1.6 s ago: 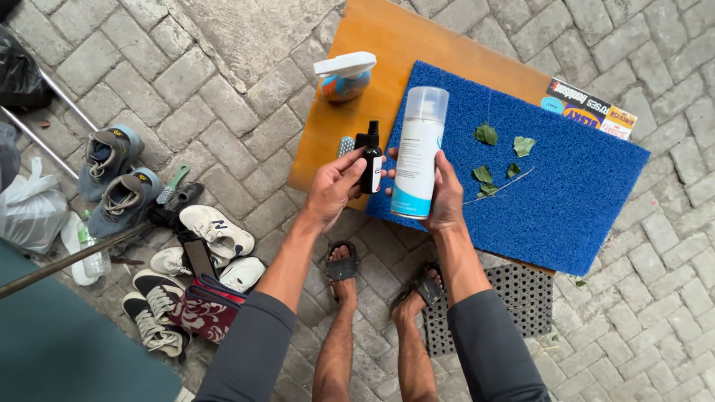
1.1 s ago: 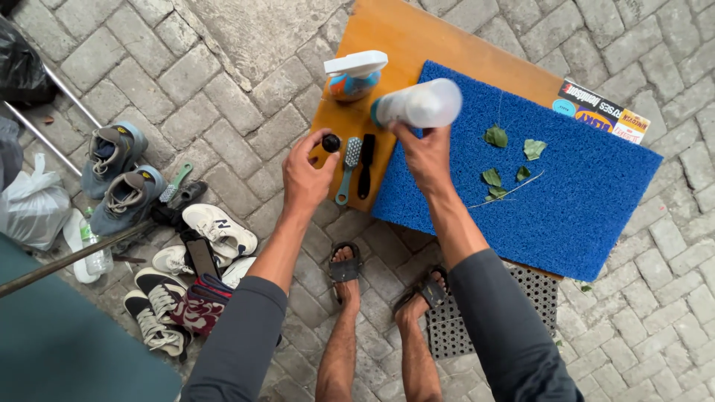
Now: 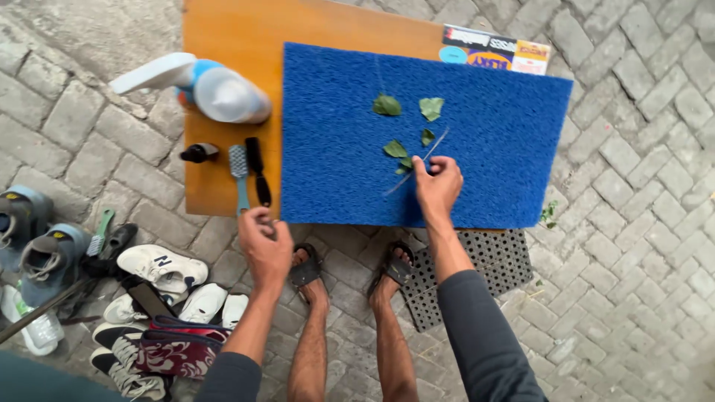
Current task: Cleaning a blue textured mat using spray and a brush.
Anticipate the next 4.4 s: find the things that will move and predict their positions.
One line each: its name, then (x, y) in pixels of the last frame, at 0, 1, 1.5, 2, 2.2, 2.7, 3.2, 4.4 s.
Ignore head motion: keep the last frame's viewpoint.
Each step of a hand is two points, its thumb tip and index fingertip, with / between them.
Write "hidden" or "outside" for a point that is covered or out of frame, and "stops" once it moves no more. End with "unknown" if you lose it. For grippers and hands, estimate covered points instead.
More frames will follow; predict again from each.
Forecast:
thin pale twig: (422, 160) (473, 170) hidden hidden hidden hidden hidden hidden
broad dark green leaf: (387, 106) (387, 106) (387, 106) (387, 106) (387, 106) (387, 106) (373, 112) hidden
pointed green leaf: (394, 148) (394, 148) (394, 148) (387, 144) (409, 141) (384, 140) (359, 148) (380, 188)
left hand: (276, 220)/(265, 209) (423, 145)/(420, 142) (378, 161)/(365, 148) (404, 139)/(400, 135) (416, 139)/(415, 135) (390, 130)/(387, 126) (365, 141)/(354, 129) (380, 187)/(380, 181)
right hand: (419, 159)/(435, 165) (483, 187)/(467, 188) (516, 129)/(517, 118) (435, 133)/(427, 133) (430, 147)/(422, 148) (427, 108)/(435, 97) (380, 119)/(382, 113) (404, 166)/(401, 162)

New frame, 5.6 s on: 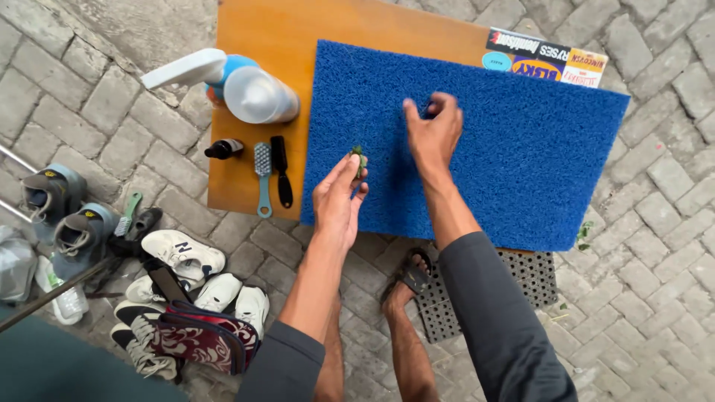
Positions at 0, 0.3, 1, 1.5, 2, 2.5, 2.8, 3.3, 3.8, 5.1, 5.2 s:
pointed green leaf: (359, 162) (329, 166) (341, 179) (363, 173) (366, 176) (411, 132) (434, 109) (409, 126) (454, 216) hidden hidden
left hand: (354, 164)/(358, 156) (323, 166)/(330, 158) (334, 175)/(341, 170) (360, 170)/(360, 165) (364, 174)/(361, 168) (412, 133)/(409, 128) (437, 107)/(437, 103) (406, 124)/(403, 118) (452, 214)/(446, 202) (441, 290)/(431, 281) (390, 278)/(382, 280)
right hand: (416, 100)/(433, 99) (365, 69)/(368, 65) (428, 110)/(443, 100) (464, 113)/(461, 110) (459, 89)/(453, 90) (436, 121)/(445, 114) (452, 117)/(450, 116) (441, 119)/(443, 116) (495, 206)/(488, 209) (545, 262)/(533, 255) (492, 243)/(478, 246)

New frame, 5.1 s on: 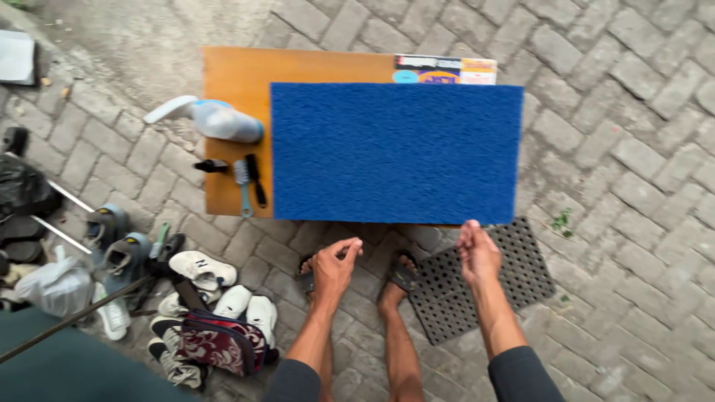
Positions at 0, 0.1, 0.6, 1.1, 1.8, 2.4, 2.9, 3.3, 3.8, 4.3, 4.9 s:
teal brush with white bristles: (242, 184) (242, 184) (242, 184) (242, 184) (239, 184) (261, 224) (280, 305) (320, 360) (307, 371) outside outside
black brush: (256, 181) (256, 181) (256, 181) (247, 175) (250, 186) (241, 173) stops
left hand: (357, 242)/(354, 238) (323, 240)/(321, 245) (193, 237)/(186, 219) (195, 233)/(193, 219) (223, 202)/(214, 202) (246, 267)/(246, 263) (194, 400)/(208, 333) outside/(273, 389) outside outside outside
right hand: (475, 229)/(469, 227) (424, 218)/(420, 226) (237, 174)/(246, 166) (220, 168)/(234, 167) (237, 187)/(246, 183) (218, 222)/(223, 195) (251, 365)/(231, 314) outside outside outside outside

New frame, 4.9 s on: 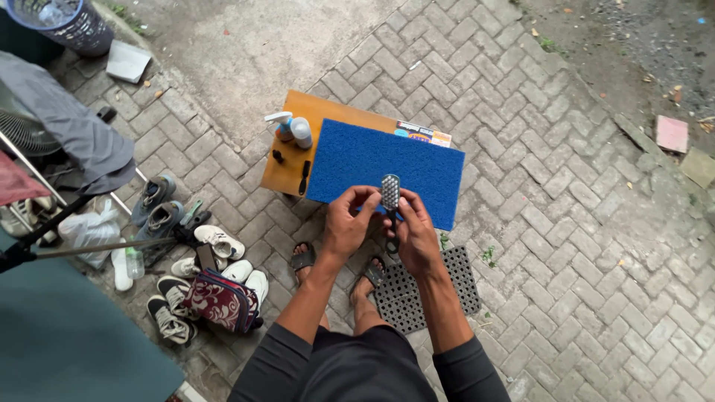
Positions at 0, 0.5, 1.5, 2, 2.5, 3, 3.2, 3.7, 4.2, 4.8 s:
white and teal aerosol can: (303, 135) (303, 135) (303, 135) (313, 140) (320, 174) (316, 181) (316, 183) (323, 182) (323, 179) (312, 189)
clear plastic cap: (299, 127) (299, 127) (299, 127) (323, 114) (317, 140) (316, 147) (315, 147) (316, 144) (320, 141) (305, 152)
teal brush with white bristles: (390, 207) (348, 187) (275, 156) stops
left hand: (374, 195)/(376, 191) (315, 167)/(321, 169) (269, 198)/(267, 197) (283, 152)/(284, 151) (325, 133)/(325, 128) (326, 146)/(325, 152) (323, 148)/(325, 156) (323, 147)/(329, 154) (330, 141)/(331, 146) (309, 150)/(315, 157)
right hand: (402, 200)/(391, 191) (353, 175)/(347, 169) (280, 141)/(300, 129) (300, 138)/(304, 136) (315, 168)/(310, 170) (305, 173)/(313, 169) (304, 176)/(312, 170) (313, 172)/(310, 175) (313, 171)/(316, 171) (300, 181)/(302, 179)

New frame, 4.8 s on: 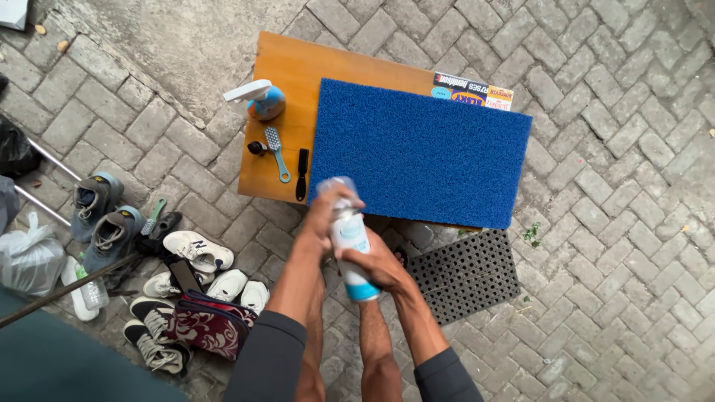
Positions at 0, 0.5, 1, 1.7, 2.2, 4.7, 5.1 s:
white and teal aerosol can: (355, 252) (352, 251) (389, 193) (424, 205) (468, 216) (468, 257) (479, 250)
clear plastic cap: (337, 193) (302, 162) (296, 142) (310, 130) stops
left hand: (344, 191)/(352, 192) (301, 149)/(310, 157) (309, 140)/(282, 135) (355, 196)/(363, 190) (392, 208)/(411, 205) (385, 231)/(403, 231) (388, 238)/(405, 238)
right hand: (340, 256)/(337, 238) (348, 240)/(349, 222) (381, 192)/(394, 178) (415, 202)/(436, 179) (460, 228)/(474, 197) (473, 262)/(464, 240) (465, 257)/(482, 232)

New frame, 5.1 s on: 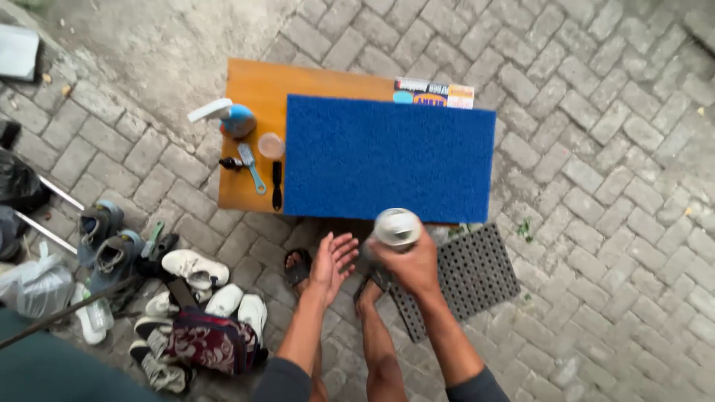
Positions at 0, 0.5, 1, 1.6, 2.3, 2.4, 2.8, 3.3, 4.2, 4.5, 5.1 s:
white and teal aerosol can: (393, 234) (387, 235) (394, 226) (414, 191) (348, 196) (336, 191) (316, 185) (358, 187) (363, 213) (453, 237) (392, 219)
left hand: (329, 236)/(351, 236) (385, 268)/(383, 249) (355, 236)/(377, 238) (416, 244)/(382, 202) (319, 239)/(335, 229) (304, 248)/(318, 241) (284, 257)/(298, 255) (297, 249)/(309, 248) (331, 248)/(339, 249) (336, 256)/(342, 255) (336, 258)/(342, 257)
right hand: (379, 241)/(392, 217) (388, 225)/(392, 211) (389, 231)/(403, 201) (456, 152)/(403, 142) (341, 176)/(361, 142) (326, 173)/(344, 140) (305, 166)/(322, 138) (348, 168)/(366, 145) (358, 193)/(375, 169) (453, 216)/(476, 202) (385, 201)/(403, 179)

